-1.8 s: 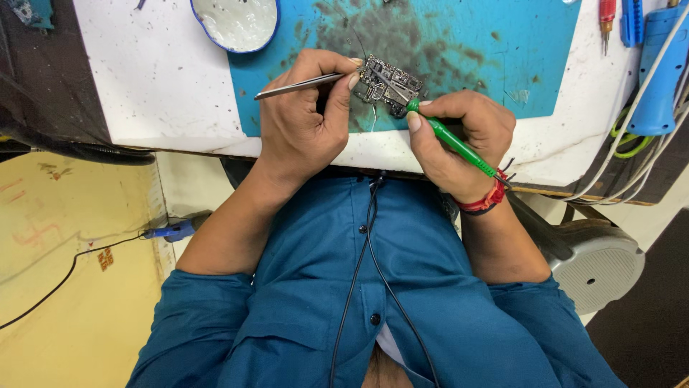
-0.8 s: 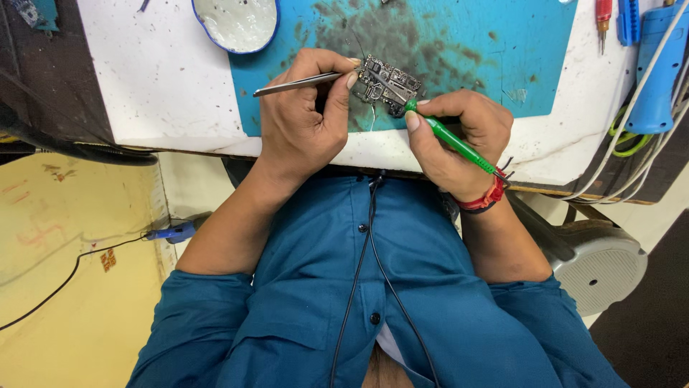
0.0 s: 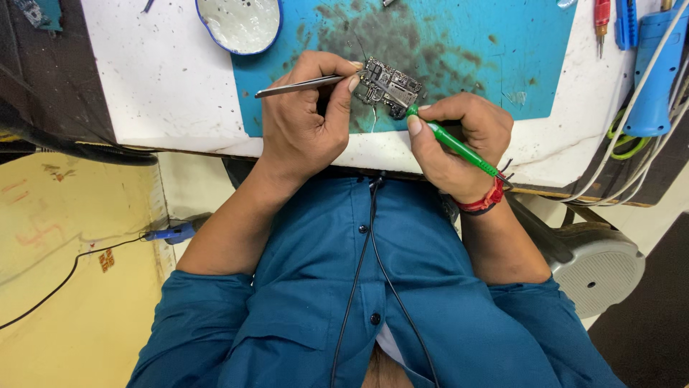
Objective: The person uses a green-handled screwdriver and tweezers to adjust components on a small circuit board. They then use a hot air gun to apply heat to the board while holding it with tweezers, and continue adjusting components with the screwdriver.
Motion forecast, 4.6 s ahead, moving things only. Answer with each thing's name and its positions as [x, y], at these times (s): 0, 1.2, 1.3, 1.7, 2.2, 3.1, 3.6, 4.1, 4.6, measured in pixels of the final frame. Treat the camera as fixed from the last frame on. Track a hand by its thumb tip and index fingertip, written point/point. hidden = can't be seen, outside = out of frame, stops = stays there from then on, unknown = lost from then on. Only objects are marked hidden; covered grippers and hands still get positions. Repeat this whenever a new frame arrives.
green-handled soldering tool: [437, 131] [440, 128] [439, 131] [440, 126] [440, 128] [444, 99] [417, 120] [419, 92] [455, 103]
metal tweezers: [305, 84] [307, 84] [307, 84] [306, 83] [307, 84] [306, 82] [294, 85] [274, 88] [305, 89]
small black circuit board: [388, 87] [389, 86] [389, 86] [388, 87] [389, 87] [386, 85] [381, 87] [373, 90] [374, 85]
left hand: [353, 75]/[347, 67] [354, 73]/[349, 69] [354, 74]/[349, 69] [354, 73]/[350, 68] [355, 75]/[350, 67] [356, 75]/[350, 69] [349, 79]/[341, 71] [330, 78]/[319, 65] [358, 85]/[354, 78]
right hand: [416, 117]/[427, 114] [419, 114]/[431, 110] [418, 115]/[430, 113] [417, 114]/[429, 111] [417, 113]/[430, 111] [407, 112]/[421, 79] [380, 137]/[400, 99] [370, 122]/[401, 70] [443, 119]/[458, 77]

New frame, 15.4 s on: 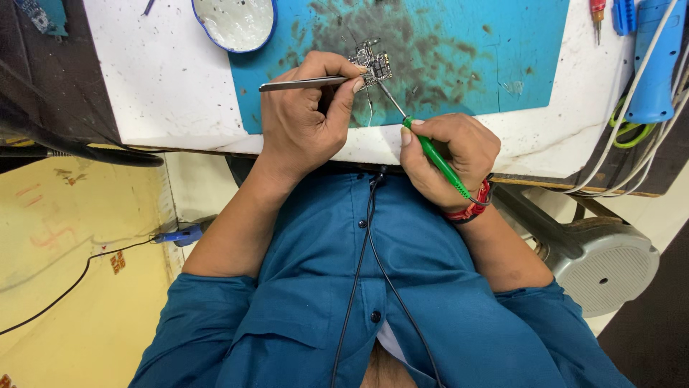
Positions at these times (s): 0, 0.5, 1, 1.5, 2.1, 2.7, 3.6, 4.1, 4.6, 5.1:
green-handled soldering tool: [423, 141] [423, 142] [421, 141] [427, 141] [418, 148] [416, 148] [404, 73] [416, 70] [440, 88] [418, 88]
metal tweezers: [310, 83] [310, 83] [308, 80] [287, 73] [296, 84] [299, 89] [262, 86] [270, 85] stops
small black circuit board: [365, 71] [365, 72] [365, 72] [364, 79] [360, 90] [360, 90] [357, 85] [368, 77] stops
left hand: [360, 76]/[355, 71] [360, 76]/[356, 71] [359, 75]/[353, 72] [340, 66]/[334, 53] [341, 75]/[336, 61] [341, 73]/[332, 59] [317, 71]/[303, 54] [328, 72]/[316, 53] [331, 75]/[324, 57] [329, 76]/[322, 60]
right hand: [406, 131]/[418, 128] [407, 131]/[418, 128] [406, 130]/[415, 127] [413, 127]/[424, 125] [403, 134]/[414, 132] [402, 134]/[412, 130] [366, 103]/[379, 47] [364, 98]/[396, 46] [415, 115]/[441, 56] [383, 114]/[400, 69]

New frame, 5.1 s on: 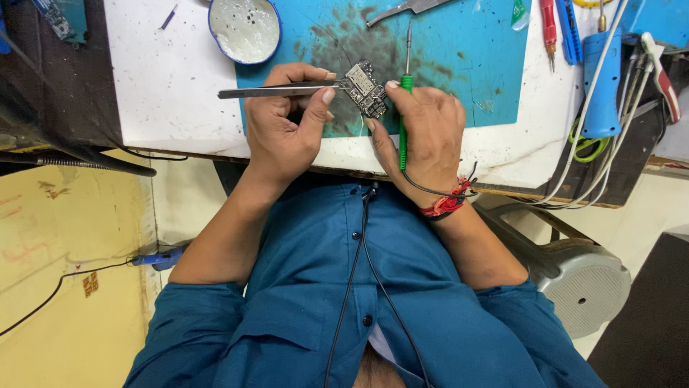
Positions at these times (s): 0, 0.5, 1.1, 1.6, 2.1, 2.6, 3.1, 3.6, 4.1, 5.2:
green-handled soldering tool: [405, 101] [417, 104] [411, 142] [410, 146] [407, 145] stops
metal tweezers: [280, 91] [288, 95] [293, 96] [299, 98] stops
left hand: [329, 88]/[323, 75] [335, 91]/[331, 82] [338, 91]/[336, 85] stops
right hand: [374, 124]/[390, 84] [391, 131]/[419, 85] [398, 134]/[408, 128] [396, 134]/[409, 135] [391, 135]/[404, 134] stops

